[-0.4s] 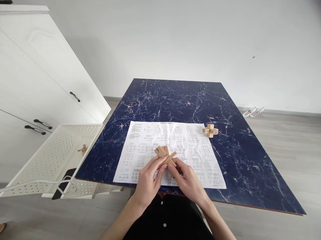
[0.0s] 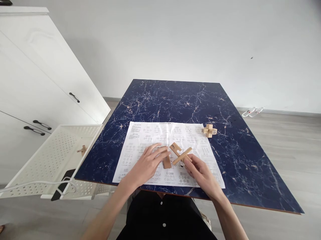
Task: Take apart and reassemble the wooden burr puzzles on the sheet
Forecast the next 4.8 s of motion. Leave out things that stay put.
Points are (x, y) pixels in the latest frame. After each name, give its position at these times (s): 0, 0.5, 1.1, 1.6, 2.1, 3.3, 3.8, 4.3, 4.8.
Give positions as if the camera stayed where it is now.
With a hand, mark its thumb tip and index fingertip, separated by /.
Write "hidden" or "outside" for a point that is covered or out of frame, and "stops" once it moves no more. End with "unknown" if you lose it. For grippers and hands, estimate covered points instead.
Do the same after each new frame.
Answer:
flat wooden piece with oval slot: (182, 156) (177, 159) (174, 164) (171, 164) (168, 166) (163, 162) (163, 162) (167, 162) (166, 165)
flat notched wooden piece: (179, 152) (173, 155) (176, 166) (173, 164) (170, 167) (168, 169) (169, 168) (170, 164) (168, 166)
flat notched wooden piece: (166, 159) (152, 143) (168, 162) (164, 151) (164, 154) (169, 162) (169, 162) (169, 165) (166, 167)
left hand: (159, 159)/(173, 154) (152, 150)/(152, 153) (167, 149)/(163, 162) (160, 149)/(156, 158) (157, 156)/(153, 173) (163, 164)/(161, 180) (164, 165)/(166, 179) (162, 168)/(153, 165) (171, 184)/(164, 144)
right hand: (185, 158)/(183, 166) (179, 162)/(179, 169) (174, 168)/(170, 169) (173, 167)/(169, 168) (170, 169)/(169, 173) (171, 171)/(171, 178) (171, 172)/(170, 176) (176, 170)/(174, 169) (176, 170)/(174, 172)

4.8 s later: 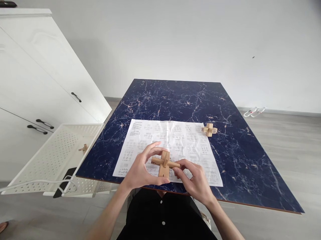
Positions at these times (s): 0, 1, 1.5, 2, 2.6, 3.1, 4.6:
flat wooden piece with oval slot: (166, 163) (223, 141) (219, 140) stops
flat notched wooden piece: (167, 163) (224, 141) stops
flat notched wooden piece: (165, 165) (223, 141) stops
left hand: (170, 181)/(163, 142) (153, 155)/(154, 149) (141, 147)/(141, 144) (137, 146)/(136, 143) stops
right hand: (175, 167)/(172, 169) (228, 144)/(230, 150) (212, 151)/(213, 157) (198, 158)/(198, 162) (194, 154)/(192, 151) (194, 154)/(192, 152) (210, 128)/(211, 130)

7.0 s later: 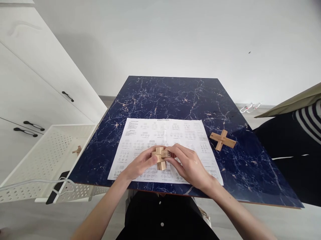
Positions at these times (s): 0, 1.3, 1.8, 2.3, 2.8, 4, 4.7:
chunky pale wooden burr puzzle: (161, 157) (157, 149) (163, 154) (167, 156) (168, 150) (124, 130) (119, 132)
left hand: (159, 156)/(168, 152) (152, 146)/(155, 152) (160, 151)/(162, 157) (164, 158)/(166, 157) (155, 153)/(151, 157) (130, 132)/(124, 124) (146, 155)/(144, 156)
right hand: (167, 157)/(165, 154) (174, 154)/(176, 154) (165, 160)/(169, 168) (171, 158)/(174, 166) (184, 149)/(185, 151) (179, 166)/(176, 167) (180, 166)/(176, 168)

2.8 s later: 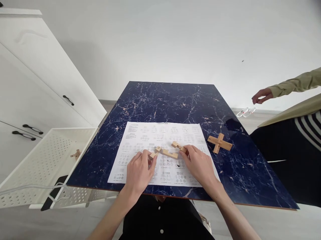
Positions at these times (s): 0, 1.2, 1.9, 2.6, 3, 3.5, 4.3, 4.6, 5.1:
flat wooden piece with oval slot: (219, 143) (219, 143) (219, 143) (218, 143) (191, 148) (172, 163) (170, 163) (169, 153) (168, 166)
flat notched wooden piece: (220, 143) (220, 143) (220, 143) (219, 142) (189, 146) (170, 161) (168, 161) (166, 157) (167, 159)
flat notched wooden piece: (219, 143) (219, 143) (219, 143) (219, 142) (190, 148) (171, 161) (171, 164) (169, 162) (164, 151)
chunky pale wooden burr puzzle: (168, 152) (125, 133) (121, 135) stops
left hand: (155, 156)/(151, 160) (130, 135)/(125, 127) (146, 157)/(145, 159) (145, 157)/(145, 159) (159, 163)/(155, 147) (177, 179)/(177, 147) (175, 179)/(178, 143) (174, 174)/(167, 136) (169, 160)/(165, 137)
right hand: (183, 152)/(184, 154) (179, 169)/(175, 170) (179, 168)/(176, 171) (224, 144)/(228, 148) (198, 147)/(199, 158) (180, 157)/(183, 169) (177, 158)/(180, 172) (175, 156)/(179, 170) (173, 159)/(178, 172)

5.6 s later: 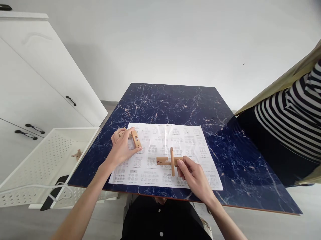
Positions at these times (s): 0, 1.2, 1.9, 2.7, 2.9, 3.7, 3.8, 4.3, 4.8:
flat wooden piece with oval slot: (172, 162) (146, 155) (131, 152) stops
flat notched wooden piece: (169, 161) (180, 152) (146, 139) stops
left hand: (142, 148)/(135, 130) (153, 167)/(151, 140) (140, 159)/(133, 140) (131, 164)/(124, 173) stops
right hand: (178, 159)/(182, 174) (190, 151)/(191, 165) (143, 135)/(144, 131) (204, 167)/(203, 172) stops

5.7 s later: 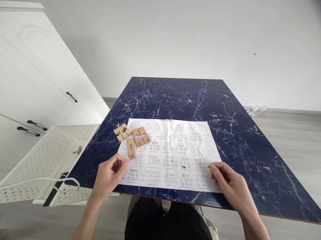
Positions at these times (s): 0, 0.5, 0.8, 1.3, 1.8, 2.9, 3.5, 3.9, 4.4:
chunky pale wooden burr puzzle: (122, 132) (122, 132) (123, 131) (140, 137) (179, 158) (180, 158) (170, 160) (174, 167) (178, 156)
left hand: (128, 161)/(120, 171) (127, 136)/(119, 127) (131, 133)/(123, 122) (146, 140)/(140, 127) (187, 175)/(180, 144) (168, 153)/(171, 151) (179, 163)/(179, 169) (180, 173)/(184, 164) (174, 158)/(174, 160)
right hand: (211, 167)/(209, 173) (211, 167)/(209, 174) (211, 167)/(209, 173) (211, 167)/(210, 174) (203, 169)/(200, 169) (185, 169)/(188, 154) (172, 176)/(170, 150) (174, 164)/(169, 161) (191, 153)/(190, 149)

